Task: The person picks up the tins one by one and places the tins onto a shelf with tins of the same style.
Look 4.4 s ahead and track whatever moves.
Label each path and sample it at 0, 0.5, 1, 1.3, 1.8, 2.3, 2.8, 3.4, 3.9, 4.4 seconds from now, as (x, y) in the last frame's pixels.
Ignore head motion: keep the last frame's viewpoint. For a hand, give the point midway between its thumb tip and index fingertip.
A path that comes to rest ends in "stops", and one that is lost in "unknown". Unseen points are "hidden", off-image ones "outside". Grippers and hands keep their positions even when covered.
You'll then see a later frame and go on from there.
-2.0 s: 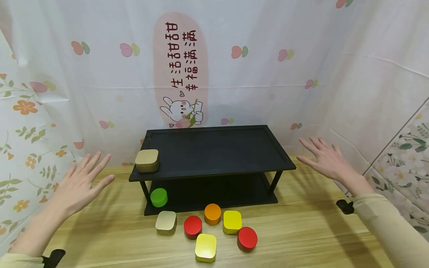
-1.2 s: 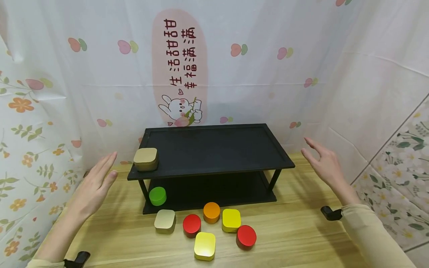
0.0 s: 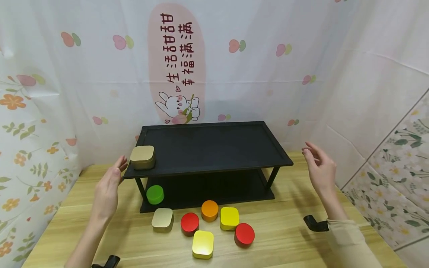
left hand: (122, 162) (125, 164) (129, 165) stops
right hand: (309, 145) (310, 148) (313, 150) (312, 152) (307, 157) (294, 166) (281, 170) (268, 176) (253, 186) (238, 196)

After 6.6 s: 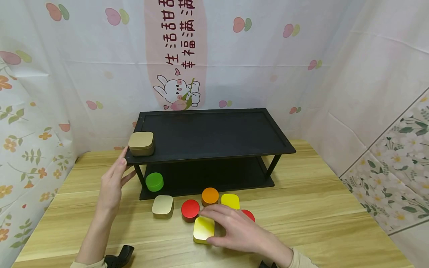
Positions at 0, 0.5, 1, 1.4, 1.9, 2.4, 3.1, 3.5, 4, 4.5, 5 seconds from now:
yellow square tin: (204, 230) (204, 230) (204, 230) (204, 231) (204, 231) (205, 231) (207, 226) (209, 221) (207, 212) (204, 204) (201, 192)
right hand: (204, 228) (205, 230) (206, 231) (205, 232) (206, 232) (207, 231) (209, 226) (211, 222) (209, 214) (206, 204) (203, 193)

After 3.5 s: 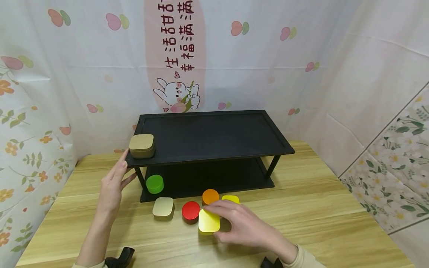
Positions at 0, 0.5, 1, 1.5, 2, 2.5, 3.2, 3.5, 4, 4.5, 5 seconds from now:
yellow square tin: (209, 222) (207, 213) (204, 205) (201, 193) (195, 179) (190, 166) (187, 150) (185, 147) (183, 144) stops
right hand: (211, 223) (209, 215) (206, 205) (203, 193) (198, 180) (192, 167) (189, 149) (186, 145) (184, 142) stops

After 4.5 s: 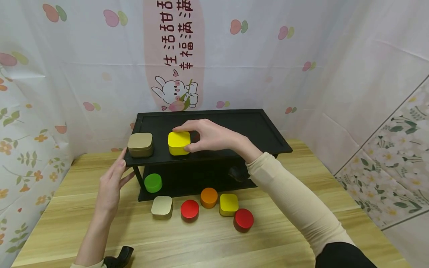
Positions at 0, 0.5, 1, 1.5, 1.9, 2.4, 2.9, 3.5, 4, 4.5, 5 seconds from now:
right hand: (181, 140) (180, 139) (180, 140) (181, 137) (188, 137) (193, 139) (203, 147) (215, 162) (215, 173) (217, 182) (218, 187)

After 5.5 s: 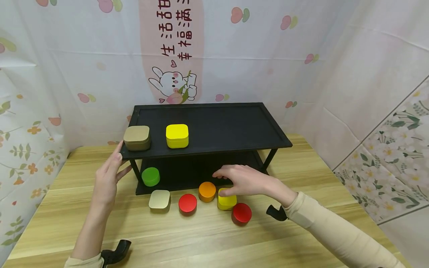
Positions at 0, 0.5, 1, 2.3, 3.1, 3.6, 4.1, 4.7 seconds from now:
yellow square tin: (227, 199) (227, 199) (227, 199) (227, 198) (228, 190) (229, 185) (229, 181) (232, 166)
right hand: (219, 187) (220, 192) (223, 196) (224, 198) (227, 190) (228, 186) (228, 182) (230, 166)

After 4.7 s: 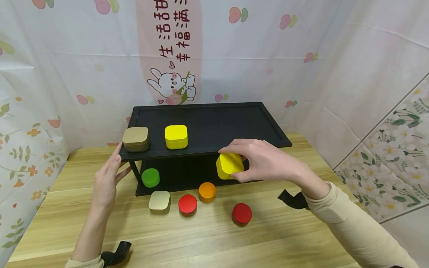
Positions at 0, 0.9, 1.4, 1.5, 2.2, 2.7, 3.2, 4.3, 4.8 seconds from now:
yellow square tin: (230, 166) (227, 138) (223, 131) (221, 131) (216, 132) stops
right hand: (229, 166) (226, 138) (220, 130) (219, 129) (214, 130) (213, 131) (212, 132) (212, 132) (216, 129)

